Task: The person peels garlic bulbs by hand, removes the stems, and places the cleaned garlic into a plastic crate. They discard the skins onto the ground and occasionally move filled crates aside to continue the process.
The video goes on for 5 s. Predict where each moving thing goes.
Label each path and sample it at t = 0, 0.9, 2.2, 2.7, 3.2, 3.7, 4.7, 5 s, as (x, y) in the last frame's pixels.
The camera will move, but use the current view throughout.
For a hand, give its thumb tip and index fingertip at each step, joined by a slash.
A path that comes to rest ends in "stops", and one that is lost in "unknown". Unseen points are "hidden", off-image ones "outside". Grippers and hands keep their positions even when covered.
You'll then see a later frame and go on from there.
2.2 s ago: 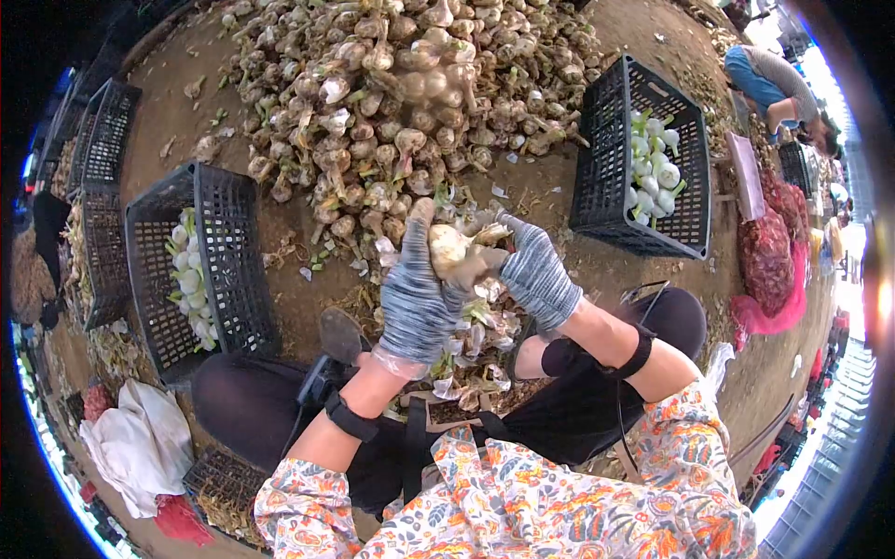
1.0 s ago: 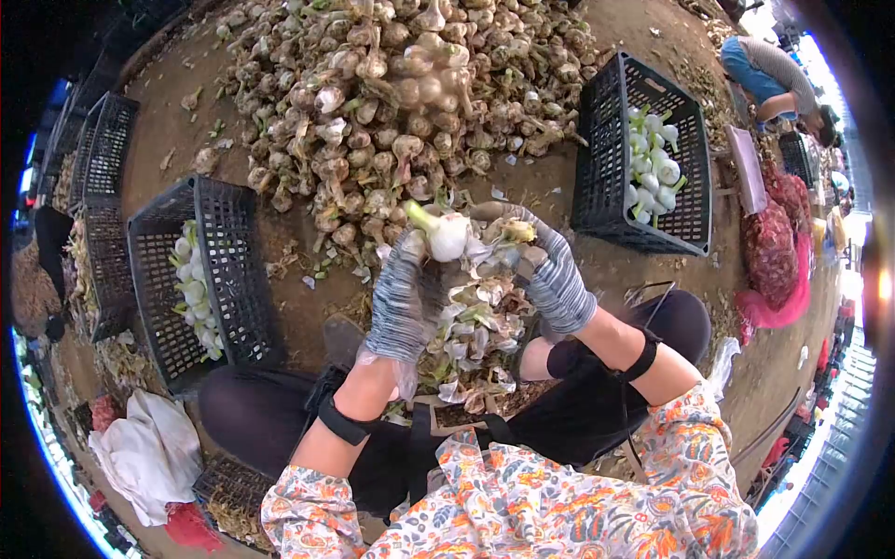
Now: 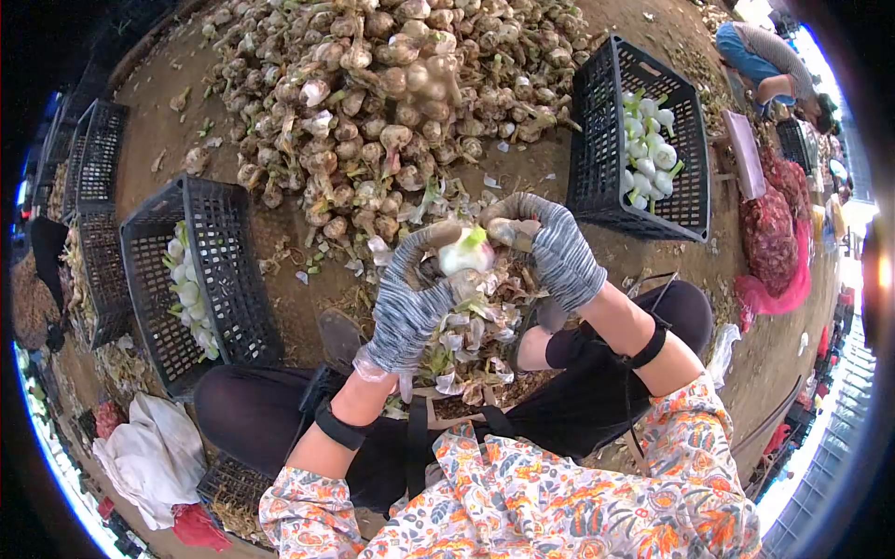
garlic bulb: (467, 256) (447, 219) (393, 249) (153, 301) hidden hidden hidden hidden
garlic bulb: hidden hidden hidden hidden (390, 236) (428, 267) (423, 262) (427, 281)
left hand: (478, 283)/(455, 230) (426, 244)/(424, 207) (365, 249)/(384, 238) (166, 293)/(174, 272) (329, 259)/(325, 240) (441, 305)/(413, 239) (407, 270)/(411, 248) (397, 251)/(442, 272)
right hand: (495, 230)/(490, 222) (485, 252)/(480, 232) (492, 226)/(486, 216) (421, 251)/(433, 239) (414, 222)/(407, 211) (462, 239)/(455, 230) (462, 267)/(453, 245) (479, 277)/(449, 260)

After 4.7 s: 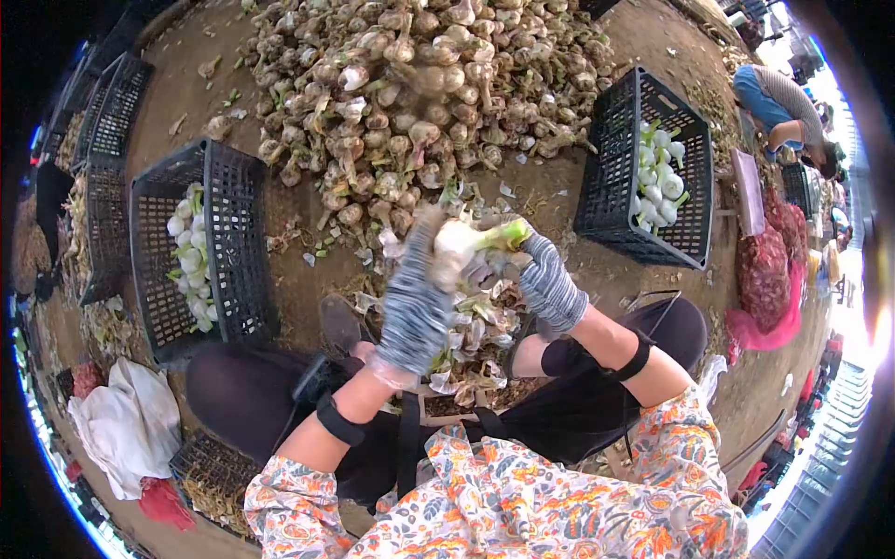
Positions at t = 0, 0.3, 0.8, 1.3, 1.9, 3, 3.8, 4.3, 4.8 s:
garlic bulb: (456, 245) (458, 263) (461, 254) (475, 272) (458, 263) (483, 258) hidden hidden hidden
garlic bulb: hidden hidden hidden hidden hidden hidden (420, 130) (437, 183) (489, 231)
left hand: (445, 247)/(445, 231) (434, 230)/(469, 259) (461, 253)/(446, 224) (467, 261)/(468, 235) (433, 227)/(451, 227) (457, 246)/(459, 246) (414, 236)/(425, 231) (435, 236)/(388, 192) (507, 278)/(472, 196)
right hand: (491, 254)/(485, 233) (509, 263)/(481, 245) (521, 245)/(503, 234) (479, 267)/(489, 242) (486, 272)/(486, 250) (477, 258)/(470, 235) (439, 157)/(425, 139) (452, 170)/(460, 176) (511, 214)/(507, 209)

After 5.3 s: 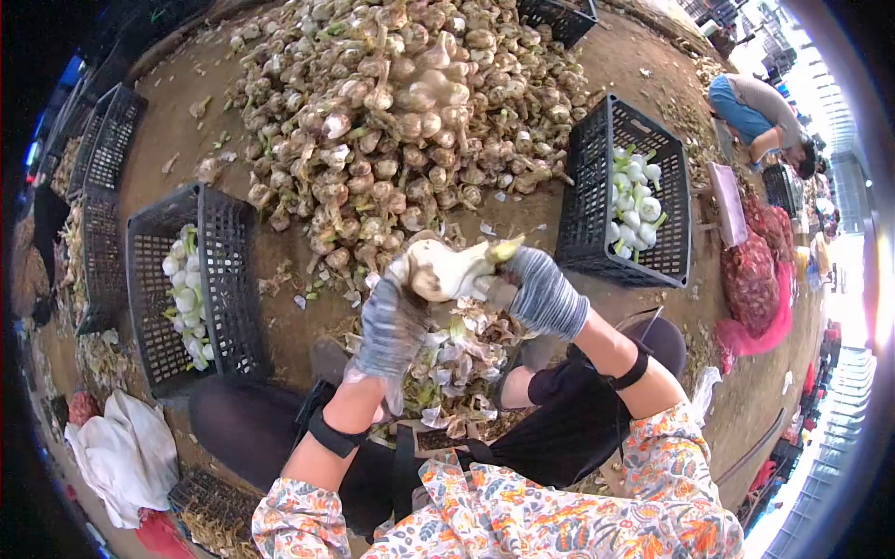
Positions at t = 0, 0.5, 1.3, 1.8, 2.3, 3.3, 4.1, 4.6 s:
garlic bulb: (436, 270) (455, 287) (453, 290) (464, 305) (462, 304) (435, 275) (459, 304) (617, 156)
left hand: (414, 260)/(435, 244) (459, 292)/(443, 261) (425, 282)/(434, 267) (455, 297)/(462, 280) (441, 289)/(447, 278) (395, 272)/(403, 263) (433, 297)/(437, 297) (441, 312)/(428, 274)
right hand: (482, 283)/(476, 270) (480, 295)/(464, 277) (483, 346)/(468, 324) (489, 282)/(484, 278) (494, 295)/(481, 281) (507, 295)/(496, 275) (497, 316)/(500, 270) (575, 193)/(552, 191)

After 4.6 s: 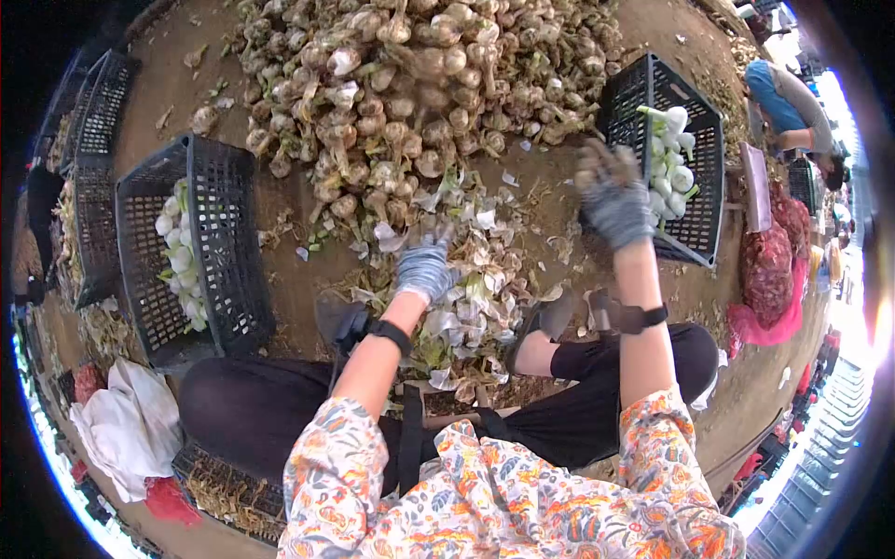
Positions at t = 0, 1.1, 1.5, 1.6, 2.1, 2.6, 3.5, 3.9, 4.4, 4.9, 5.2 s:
garlic bulb: hidden hidden hidden (408, 216) (506, 253) (506, 235) (504, 253) (511, 293) (492, 254) (465, 225) (472, 239)
left hand: (457, 270)/(444, 227) (386, 284)/(370, 258) (357, 220)/(352, 191) (376, 217)/(355, 177) (514, 290)/(496, 217) (524, 275)/(494, 204) (521, 261)/(510, 225) (502, 286)/(496, 260) (479, 253)/(476, 228) (431, 216)/(438, 206) (435, 232)/(444, 225)
right hand: (622, 153)/(595, 147) (438, 237)/(428, 221) (411, 246)/(411, 234) (423, 211)/(429, 202) (534, 230)/(525, 217) (537, 230)/(530, 208) (526, 247)/(514, 235) (537, 218)/(526, 230) (535, 233)/(533, 206) (545, 281)/(531, 243) (511, 251)/(512, 227)

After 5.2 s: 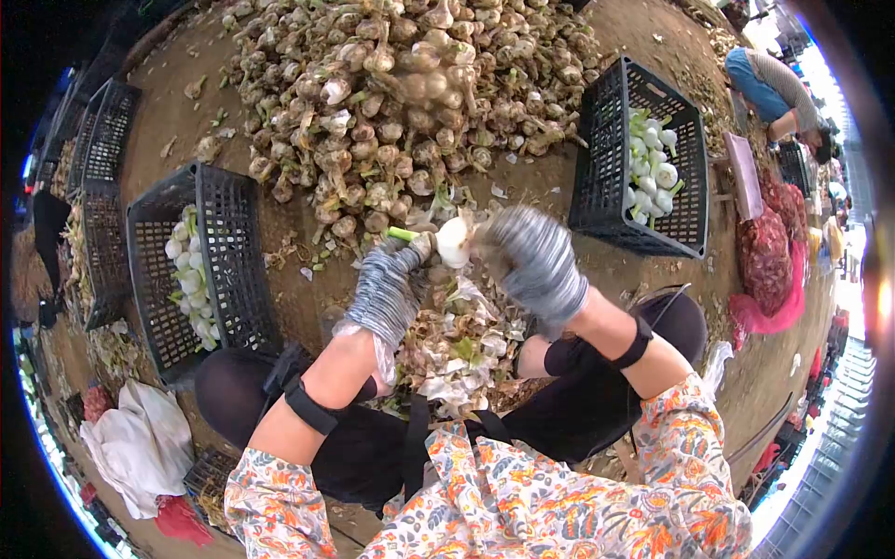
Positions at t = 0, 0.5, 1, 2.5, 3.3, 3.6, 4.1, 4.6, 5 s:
garlic bulb: (453, 242) (351, 243) (172, 271) hidden hidden hidden hidden hidden hidden
garlic bulb: hidden hidden hidden (440, 247) (429, 264) (440, 248) (423, 263) (453, 262) (428, 237)
left hand: (422, 240)/(430, 233) (332, 245)/(337, 240) (205, 247)/(205, 237) (463, 282)/(430, 225) (418, 229)/(453, 278) (419, 224)/(434, 216) (407, 208)/(435, 235) (458, 256)/(446, 237) (393, 222)/(413, 202)
right hand: (488, 251)/(486, 228) (459, 272)/(458, 257) (384, 244)/(398, 229) (467, 227)/(464, 208) (476, 283)/(463, 247) (460, 257)/(460, 228) (476, 270)/(467, 253) (497, 245)/(481, 242) (468, 315)/(460, 310)

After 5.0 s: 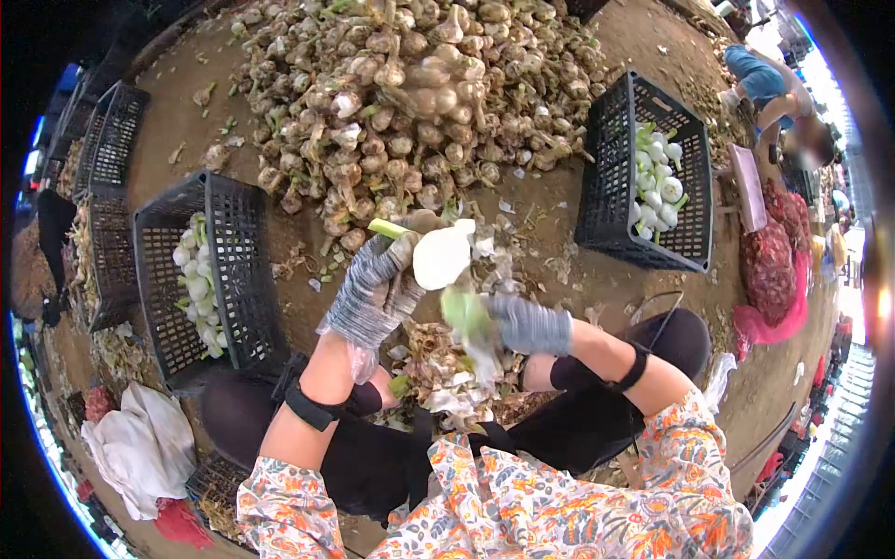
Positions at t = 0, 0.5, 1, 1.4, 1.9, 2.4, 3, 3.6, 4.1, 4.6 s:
garlic bulb: (441, 257) (451, 285) (420, 239) (462, 251) (459, 251) (460, 249) (415, 275) hidden hidden hidden
garlic bulb: hidden hidden hidden hidden hidden hidden hidden hidden (400, 258) (435, 275)
left hand: (407, 242)/(426, 221) (434, 254)/(455, 238) (405, 240)/(410, 231) (433, 239)/(441, 241) (430, 241)/(431, 242) (434, 240)/(430, 237) (389, 248)/(410, 253) (199, 268)/(223, 253) (395, 288)/(366, 255) (453, 302)/(446, 258)
right hand: (477, 332)/(469, 327) (501, 282)/(490, 269) (487, 346)/(476, 331) (482, 247)/(485, 243) (493, 251)/(479, 241) (478, 267)/(486, 255) (489, 271)/(481, 246) (385, 268)/(394, 252) (414, 241)/(417, 242) (464, 264)/(465, 253)

